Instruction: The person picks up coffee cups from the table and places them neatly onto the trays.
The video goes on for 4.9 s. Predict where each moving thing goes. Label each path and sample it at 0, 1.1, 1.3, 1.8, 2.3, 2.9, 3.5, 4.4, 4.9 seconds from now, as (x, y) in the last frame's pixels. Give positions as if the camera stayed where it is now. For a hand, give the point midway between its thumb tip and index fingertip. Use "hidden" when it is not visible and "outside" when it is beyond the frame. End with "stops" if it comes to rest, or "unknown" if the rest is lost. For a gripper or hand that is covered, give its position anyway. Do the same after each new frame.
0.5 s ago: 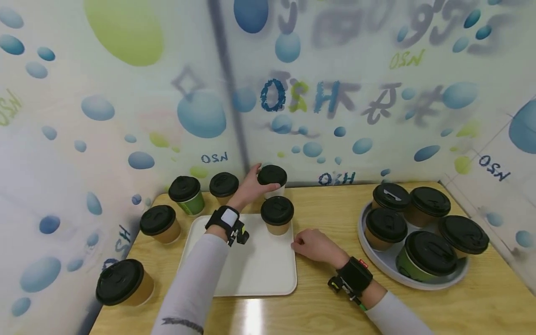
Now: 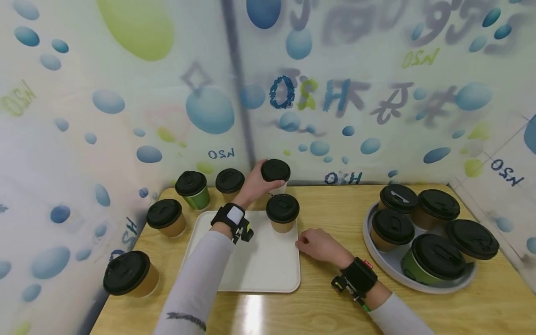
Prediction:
white paper cup with black lid: (276, 176) (240, 192) (241, 202) (246, 210) (250, 211) stops
left hand: (270, 170) (233, 186) (233, 196) (240, 203) (244, 204) (217, 186) (223, 179) (225, 175) (218, 171)

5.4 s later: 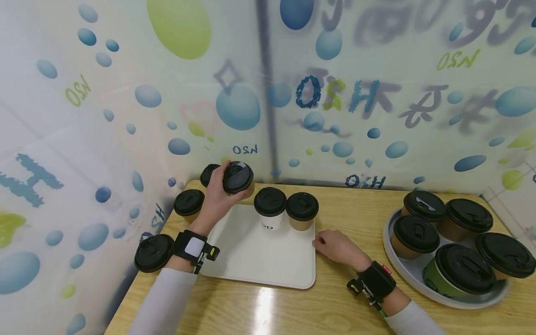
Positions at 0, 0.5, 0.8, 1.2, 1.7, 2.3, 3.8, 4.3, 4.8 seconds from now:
brown paper cup with black lid: (240, 181) (238, 202) (241, 209) stops
brown paper cup with black lid: (157, 254) (157, 254) (157, 254) (157, 254) (157, 254) (157, 254) (236, 240) (280, 244) (294, 246)
left hand: (233, 176) (232, 196) (235, 203) (236, 205) (216, 200) (168, 229) (235, 234) (278, 240) (294, 242)

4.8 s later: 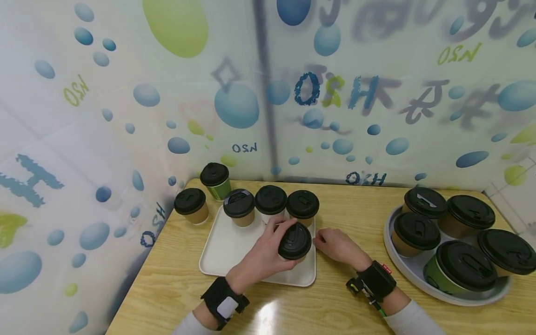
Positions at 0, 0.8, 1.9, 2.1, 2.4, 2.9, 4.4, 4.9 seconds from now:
brown paper cup with black lid: (192, 206) (192, 206) (192, 206) (192, 206) (192, 206) (194, 206) (197, 200) (216, 207)
left hand: (294, 241) (288, 242) (197, 199) (189, 196) (186, 196) (187, 199) (191, 197) (210, 204)

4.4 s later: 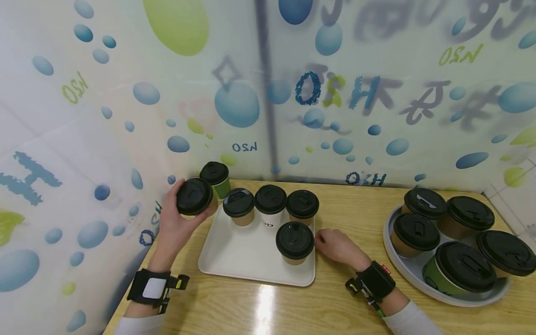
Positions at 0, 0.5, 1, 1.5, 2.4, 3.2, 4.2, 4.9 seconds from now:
brown paper cup with black lid: (197, 199) (216, 206) (244, 231) (251, 239) (256, 244) stops
left hand: (191, 196) (210, 203) (239, 229) (247, 237) (243, 238) (208, 193) (208, 162) (213, 167)

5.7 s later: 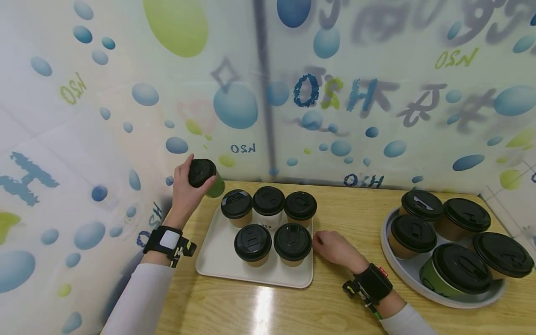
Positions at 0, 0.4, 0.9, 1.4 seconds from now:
green paper cup with black lid: (206, 178) (198, 183) (187, 200) (199, 222)
left hand: (199, 166) (188, 174) (180, 191) (191, 213)

